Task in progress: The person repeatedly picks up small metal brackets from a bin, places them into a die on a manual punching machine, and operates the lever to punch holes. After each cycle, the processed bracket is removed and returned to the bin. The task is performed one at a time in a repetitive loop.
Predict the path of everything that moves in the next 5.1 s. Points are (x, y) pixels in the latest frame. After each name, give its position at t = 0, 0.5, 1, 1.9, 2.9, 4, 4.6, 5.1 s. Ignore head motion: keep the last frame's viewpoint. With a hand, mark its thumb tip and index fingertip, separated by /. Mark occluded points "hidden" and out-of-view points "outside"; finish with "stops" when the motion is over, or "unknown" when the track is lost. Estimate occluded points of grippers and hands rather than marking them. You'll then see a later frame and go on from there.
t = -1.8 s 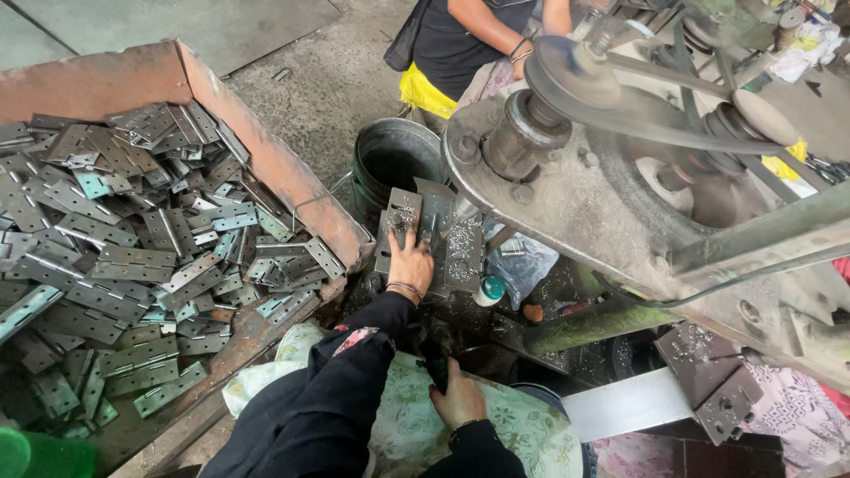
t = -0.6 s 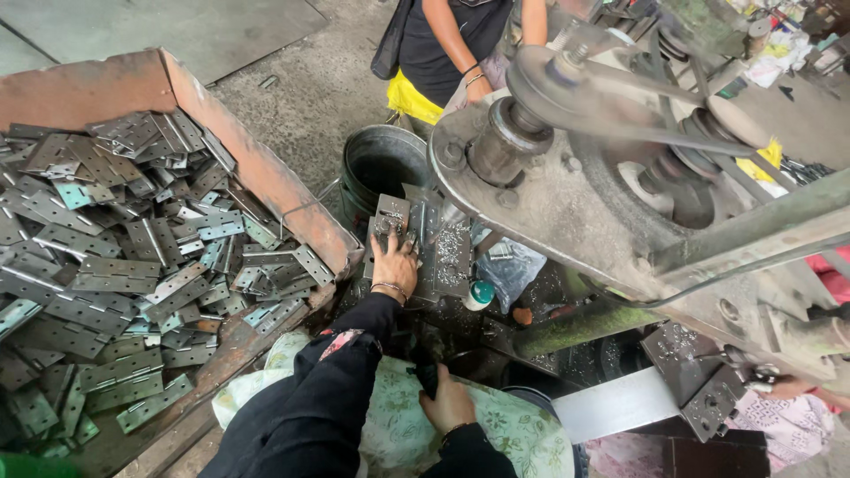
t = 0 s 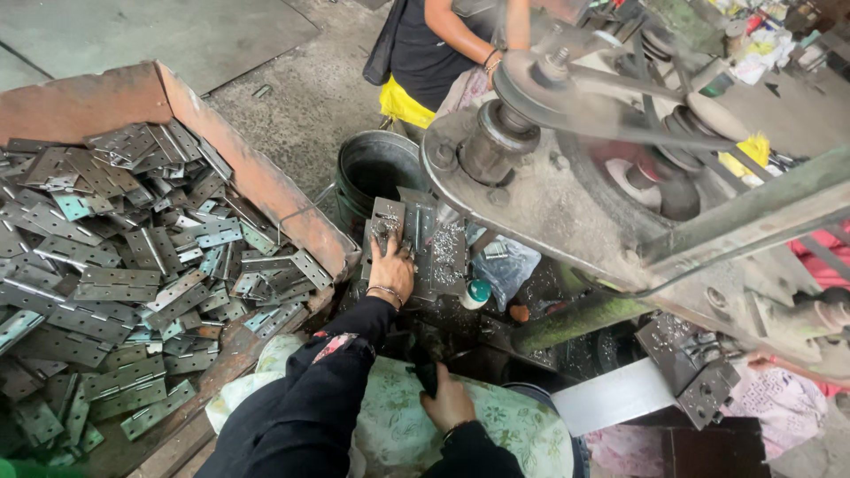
steel hinge bracket: (417, 235) (415, 276) (425, 288) (421, 288) (416, 264) (420, 257) (420, 237) (417, 237)
dark green machine lever handle: (426, 373) (430, 381) (446, 344) (433, 381) (427, 380) stops
left hand: (411, 270)/(405, 258) (408, 312)/(409, 291) (408, 293)/(415, 277) (390, 281)/(396, 264) (414, 285)/(406, 281) (417, 292)/(413, 288) (417, 274)/(413, 268) (413, 269)/(410, 264)
right hand: (422, 400)/(439, 367) (424, 398)/(444, 366) (438, 344)/(456, 322) (438, 321)/(438, 298) (422, 403)/(441, 362) (418, 409)/(438, 372) (423, 406)/(438, 373) (422, 403)/(439, 364)

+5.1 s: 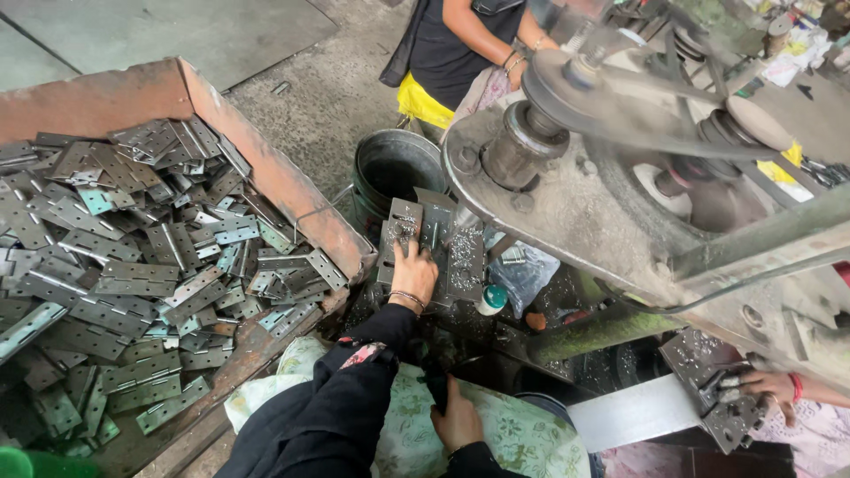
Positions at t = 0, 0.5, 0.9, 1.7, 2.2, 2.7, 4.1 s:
dark green machine lever handle: (437, 386) (443, 379) (442, 375) (440, 379) (440, 384) (435, 384) (463, 361)
left hand: (429, 270)/(426, 264) (437, 276)/(432, 273) (433, 271)/(430, 270) (429, 265)/(426, 265) (430, 275)/(425, 265) (432, 262)/(429, 248) (189, 358)/(193, 338)
right hand: (433, 406)/(452, 367) (439, 401)/(459, 365) (439, 400)/(459, 364) (437, 405)/(457, 371) (437, 401)/(455, 367) (428, 408)/(448, 375) (464, 382)/(479, 353)

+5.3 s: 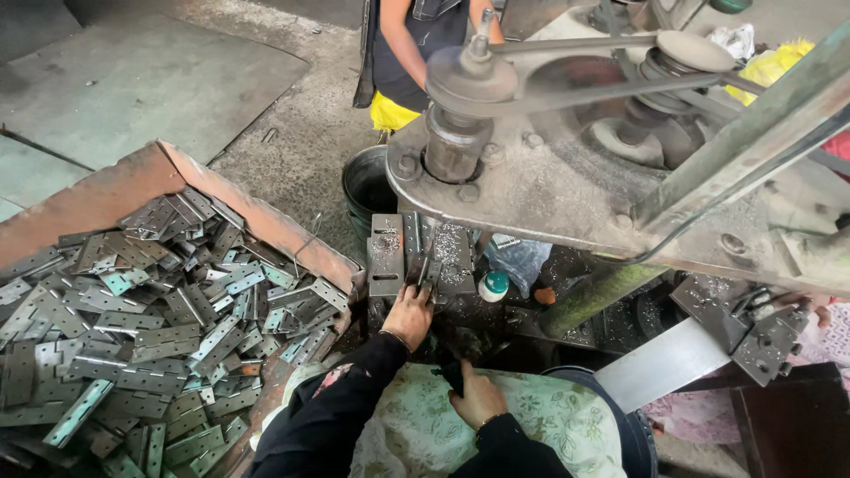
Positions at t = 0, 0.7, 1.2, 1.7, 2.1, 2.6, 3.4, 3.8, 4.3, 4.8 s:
steel hinge bracket: (426, 276) (416, 232) (414, 233) (415, 231) (414, 230) (413, 236) (416, 235) (415, 236) (416, 234) (417, 252)
left hand: (425, 314)/(428, 295) (427, 288)/(423, 279) (426, 293)/(423, 281) (416, 285)/(411, 275) (416, 275)/(410, 273) (416, 269)/(411, 269) (416, 263)/(411, 265) (414, 271)/(410, 261) (410, 263)/(410, 255) (415, 290)/(409, 286)

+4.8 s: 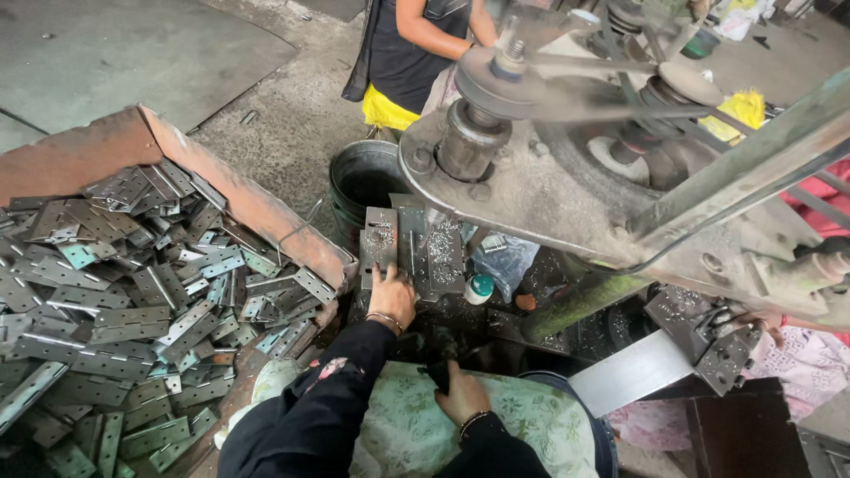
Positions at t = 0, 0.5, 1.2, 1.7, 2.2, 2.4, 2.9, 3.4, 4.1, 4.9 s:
steel hinge bracket: (413, 254) (409, 268) (410, 280) (440, 282) (414, 267) (412, 260) (411, 253) (412, 251) (410, 243) (412, 241)
dark green machine lever handle: (440, 374) (433, 380) (444, 352) (441, 374) (441, 374) (437, 353) (428, 371) stops
left hand: (409, 293)/(402, 288) (401, 304)/(400, 280) (400, 295)/(402, 278) (397, 273)/(384, 256) (415, 296)/(406, 292) (415, 286)/(406, 284) (411, 283)/(405, 271) (410, 286)/(405, 280) (407, 275)/(403, 268) (413, 279)/(405, 264)
right hand: (437, 392)/(451, 359) (430, 398)/(446, 364) (436, 354)/(455, 331) (452, 296)/(458, 282) (432, 339)/(438, 304) (436, 372)/(448, 337) (432, 405)/(444, 368) (437, 398)/(449, 358) (435, 392)/(448, 357) (438, 391)/(451, 356)

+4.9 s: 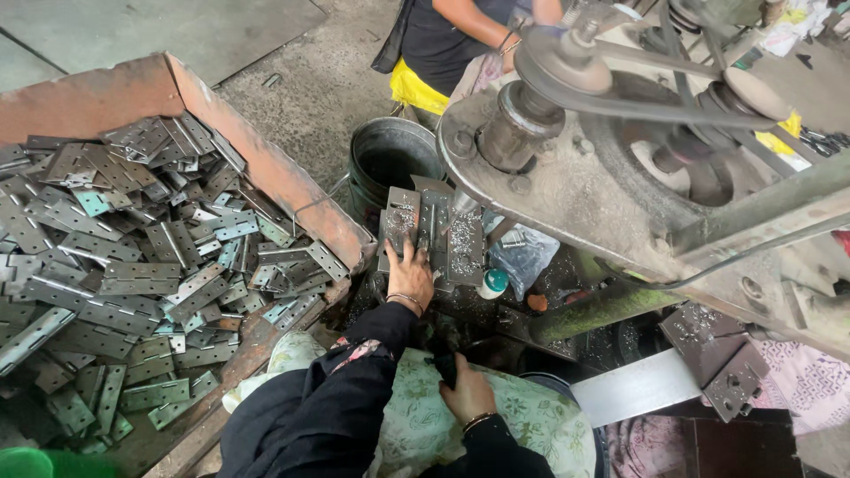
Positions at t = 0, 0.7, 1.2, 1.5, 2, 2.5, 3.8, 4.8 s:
steel hinge bracket: (433, 230) (431, 223) (437, 224) (300, 276) hidden hidden hidden hidden
steel hinge bracket: (155, 394) (155, 394) (155, 394) (155, 394) (171, 381) (162, 363) (453, 230) (436, 205)
left hand: (430, 269)/(423, 253) (429, 261)/(423, 250) (433, 270)/(427, 255) (314, 296)/(304, 274) (200, 376)/(206, 355) (188, 370)/(183, 349) (421, 281)/(415, 259) (427, 263)/(420, 258)
right hand: (444, 386)/(460, 352) (438, 391)/(457, 356) (444, 384)/(465, 350) (464, 371)/(479, 344) (461, 369)/(476, 345) (460, 370)/(474, 345) (438, 377)/(457, 346) (441, 380)/(457, 349)

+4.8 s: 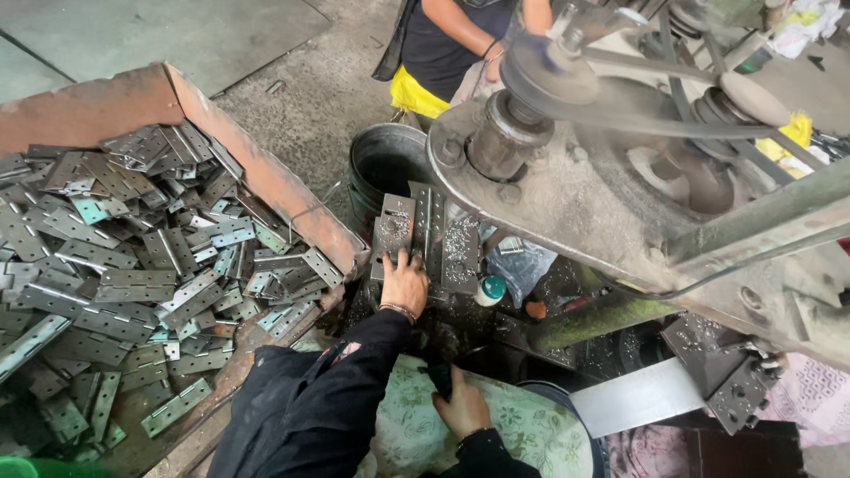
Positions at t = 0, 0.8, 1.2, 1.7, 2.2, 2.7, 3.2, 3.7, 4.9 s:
steel hinge bracket: (428, 220) (427, 223) (428, 221) (432, 227) (427, 231) (427, 234) (425, 231) (426, 231) (426, 238)
left hand: (423, 278)/(416, 272) (416, 283)/(418, 267) (419, 281)/(420, 262) (420, 286)/(423, 267) (422, 279)/(418, 263) (421, 277)/(412, 269) (423, 272)/(419, 255) (423, 264)/(422, 250) (423, 273)/(418, 259)

